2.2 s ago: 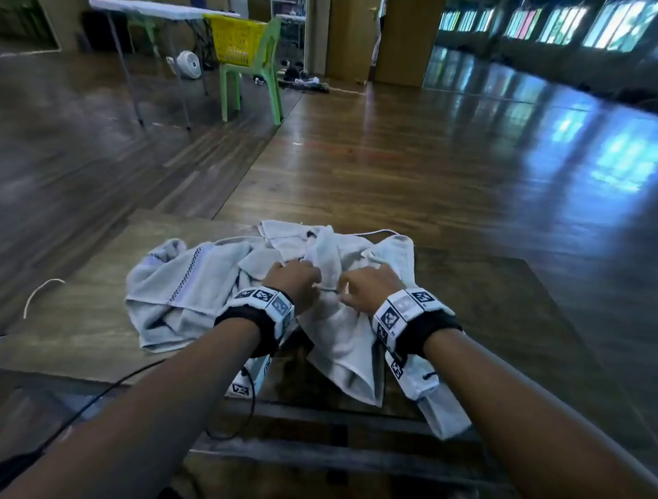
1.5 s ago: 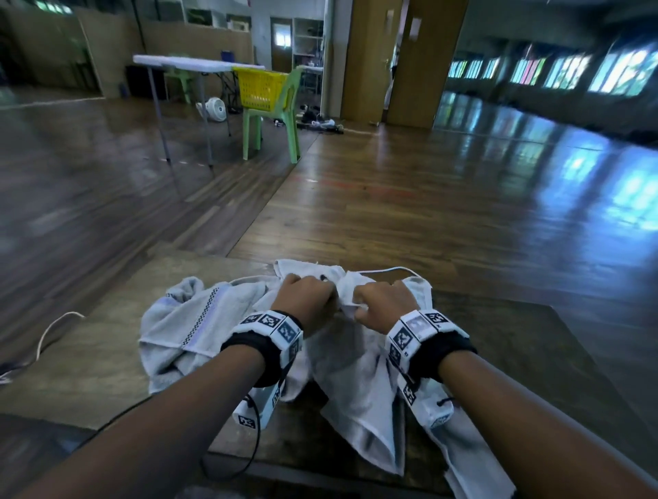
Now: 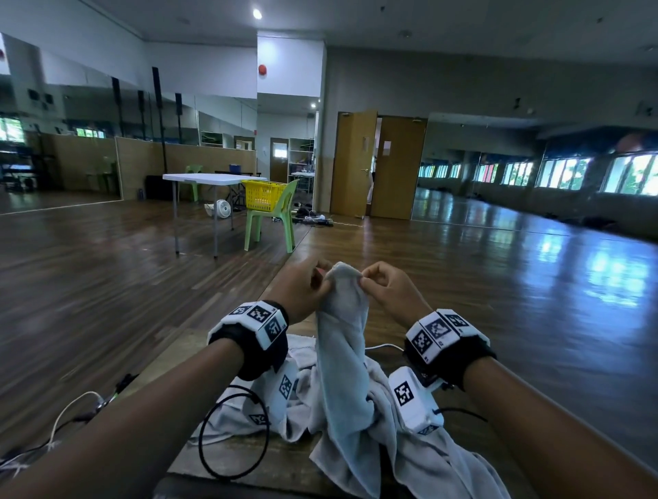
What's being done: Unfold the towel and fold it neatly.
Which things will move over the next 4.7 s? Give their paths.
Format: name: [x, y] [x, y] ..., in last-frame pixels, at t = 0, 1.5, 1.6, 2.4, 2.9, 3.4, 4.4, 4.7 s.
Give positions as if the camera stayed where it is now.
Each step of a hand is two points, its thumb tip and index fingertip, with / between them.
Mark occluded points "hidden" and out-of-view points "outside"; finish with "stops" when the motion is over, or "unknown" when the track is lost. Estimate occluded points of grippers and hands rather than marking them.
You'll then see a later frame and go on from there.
light grey striped towel: [344, 381] [357, 320] [353, 300] [356, 262] [350, 301] [336, 417] [336, 428] [336, 427]
left hand: [333, 279]/[334, 272] [261, 188]/[259, 189] [261, 159]/[256, 159] [264, 101]/[258, 102] [273, 180]/[270, 184] [260, 429]/[256, 429] [263, 481]/[268, 464] [252, 492]/[252, 487]
right hand: [357, 281]/[360, 281] [456, 193]/[456, 197] [466, 163]/[468, 167] [472, 107]/[475, 108] [434, 181]/[435, 184] [426, 445]/[419, 436] [424, 497]/[411, 488] [418, 475]/[411, 476]

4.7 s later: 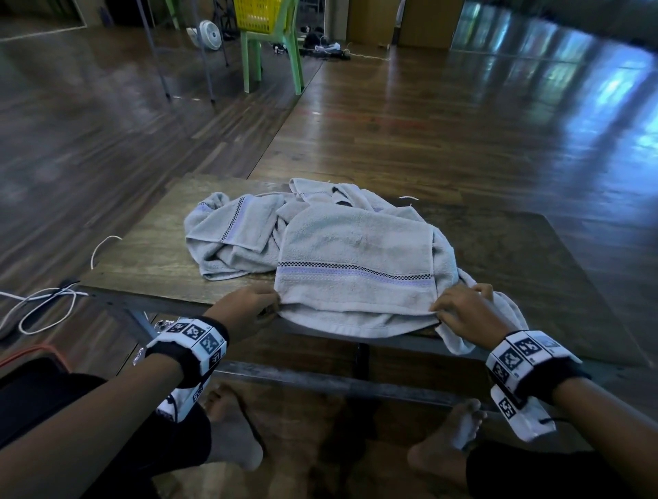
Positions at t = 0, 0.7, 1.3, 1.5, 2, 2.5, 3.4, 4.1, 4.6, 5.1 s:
light grey striped towel: [355, 268] [354, 267] [365, 232] [370, 195] [360, 209] [376, 183] [352, 251] [345, 268] [346, 261] [349, 296]
left hand: [272, 319]/[271, 315] [270, 314]/[274, 307] [269, 205]/[272, 204] [261, 122]/[265, 121] [250, 22]/[256, 24] [237, 61]/[240, 66] [263, 189]/[265, 188] [267, 301]/[272, 296] [272, 272]/[274, 267] [255, 235]/[265, 234]
right hand: [437, 310]/[428, 311] [434, 325]/[431, 322] [467, 244]/[462, 240] [503, 179]/[493, 165] [533, 137]/[538, 130] [550, 119]/[548, 108] [456, 212]/[448, 212] [433, 321]/[424, 308] [435, 295]/[426, 286] [446, 258]/[437, 255]

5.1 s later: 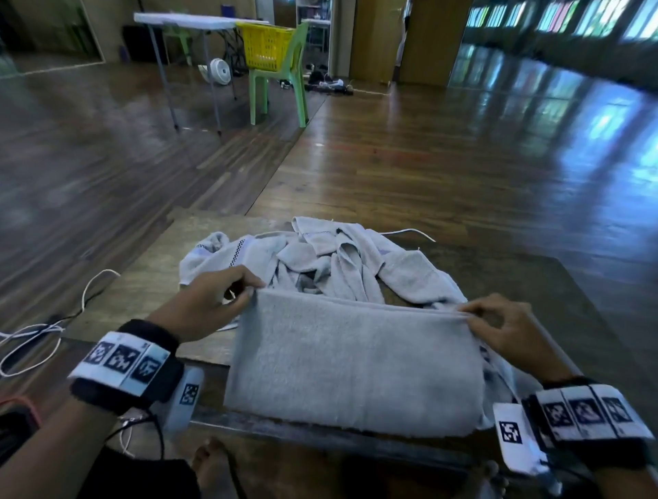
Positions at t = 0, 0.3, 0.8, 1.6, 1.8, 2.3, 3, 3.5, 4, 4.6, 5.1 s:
light grey striped towel: [357, 363] [352, 362] [353, 363] [358, 364] [359, 366] [359, 363] [352, 363] [354, 362] [348, 359] [327, 320] [330, 321]
left hand: [253, 291]/[265, 291] [271, 304]/[278, 306] [284, 313]/[286, 308] [322, 317]/[321, 313] [326, 323]/[321, 323] [323, 306]/[322, 307] [279, 309]/[281, 309] [282, 304]/[287, 305] [267, 298]/[272, 302] [398, 409]/[397, 389] [400, 397]/[399, 392]
right hand: [463, 317]/[454, 315] [437, 321]/[424, 323] [429, 330]/[429, 325] [397, 330]/[396, 325] [394, 326]/[397, 325] [400, 316]/[405, 319] [429, 325]/[428, 327] [429, 320]/[420, 317] [424, 329]/[428, 330] [418, 310]/[409, 312] [418, 312]/[412, 309]

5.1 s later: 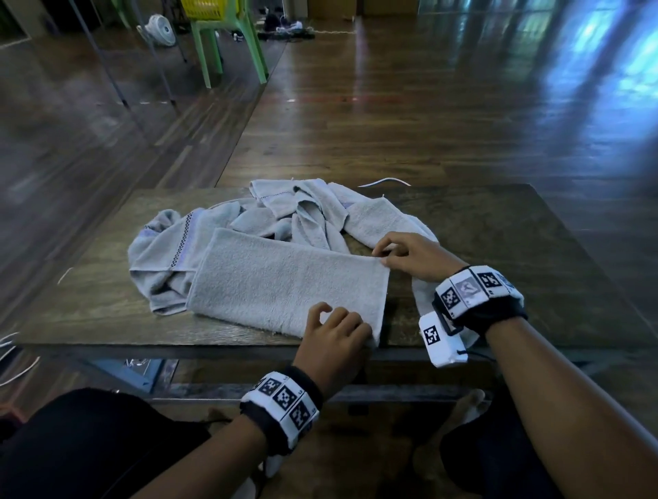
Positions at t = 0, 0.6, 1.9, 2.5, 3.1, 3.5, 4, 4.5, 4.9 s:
light grey striped towel: [290, 285] [269, 297] [263, 303] [270, 291] [340, 325] [343, 329] [341, 329] stops
left hand: [368, 348]/[366, 344] [300, 339]/[293, 336] [214, 300]/[208, 298] [220, 273]/[204, 264] [302, 279]/[299, 271] [310, 285]/[312, 277] [304, 283]/[300, 281] [305, 277]/[306, 274] [311, 279]/[312, 278]
right hand: [382, 262]/[375, 259] [378, 271]/[361, 257] [249, 251]/[254, 250] [301, 241]/[295, 228] [377, 278]/[374, 274] [372, 288]/[370, 282] [373, 290]/[371, 281] [369, 283]/[368, 275] [368, 284]/[374, 278]

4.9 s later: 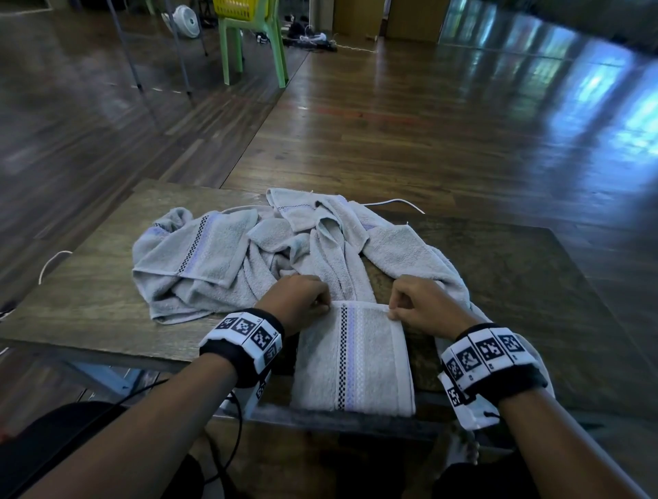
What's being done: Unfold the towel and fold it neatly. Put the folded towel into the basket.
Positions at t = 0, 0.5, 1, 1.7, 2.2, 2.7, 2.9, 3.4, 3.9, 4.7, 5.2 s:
light grey striped towel: [354, 357] [355, 353] [363, 353] [354, 350] [356, 352] [358, 353] [361, 356] [364, 319] [110, 355] outside outside
left hand: [328, 303]/[328, 302] [326, 297]/[327, 296] [361, 337]/[352, 308] [324, 328]/[310, 292] [316, 338]/[305, 347] [320, 331]/[309, 339] [316, 335]/[316, 340] [260, 289]/[270, 273] outside unknown
right hand: [387, 316]/[395, 312] [393, 307]/[393, 307] [377, 329]/[383, 307] [396, 325]/[409, 302] [391, 339]/[408, 362] [392, 336]/[393, 346] [405, 338]/[398, 338] [469, 276]/[441, 285] [230, 256]/[220, 269] outside outside

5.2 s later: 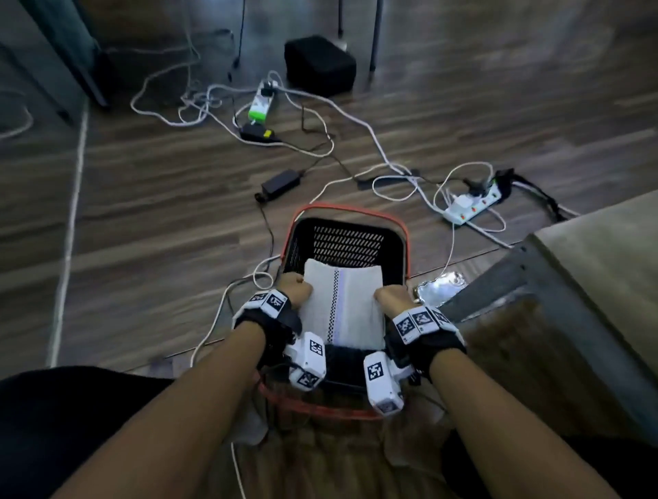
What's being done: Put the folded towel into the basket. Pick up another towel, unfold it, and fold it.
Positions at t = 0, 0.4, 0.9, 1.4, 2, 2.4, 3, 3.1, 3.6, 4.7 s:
light grey striped towel: [342, 305] [342, 290] [340, 286] [339, 289] [342, 294] [342, 294] hidden hidden hidden hidden
left hand: [311, 292]/[314, 297] [316, 280]/[317, 281] [317, 274]/[310, 264] [331, 285]/[325, 265] [331, 270]/[320, 268] [427, 191]/[393, 178] unknown
right hand: [380, 298]/[373, 303] [365, 283]/[367, 294] [362, 285]/[369, 272] [348, 290]/[359, 273] [357, 276]/[369, 273] [496, 228]/[506, 222] unknown

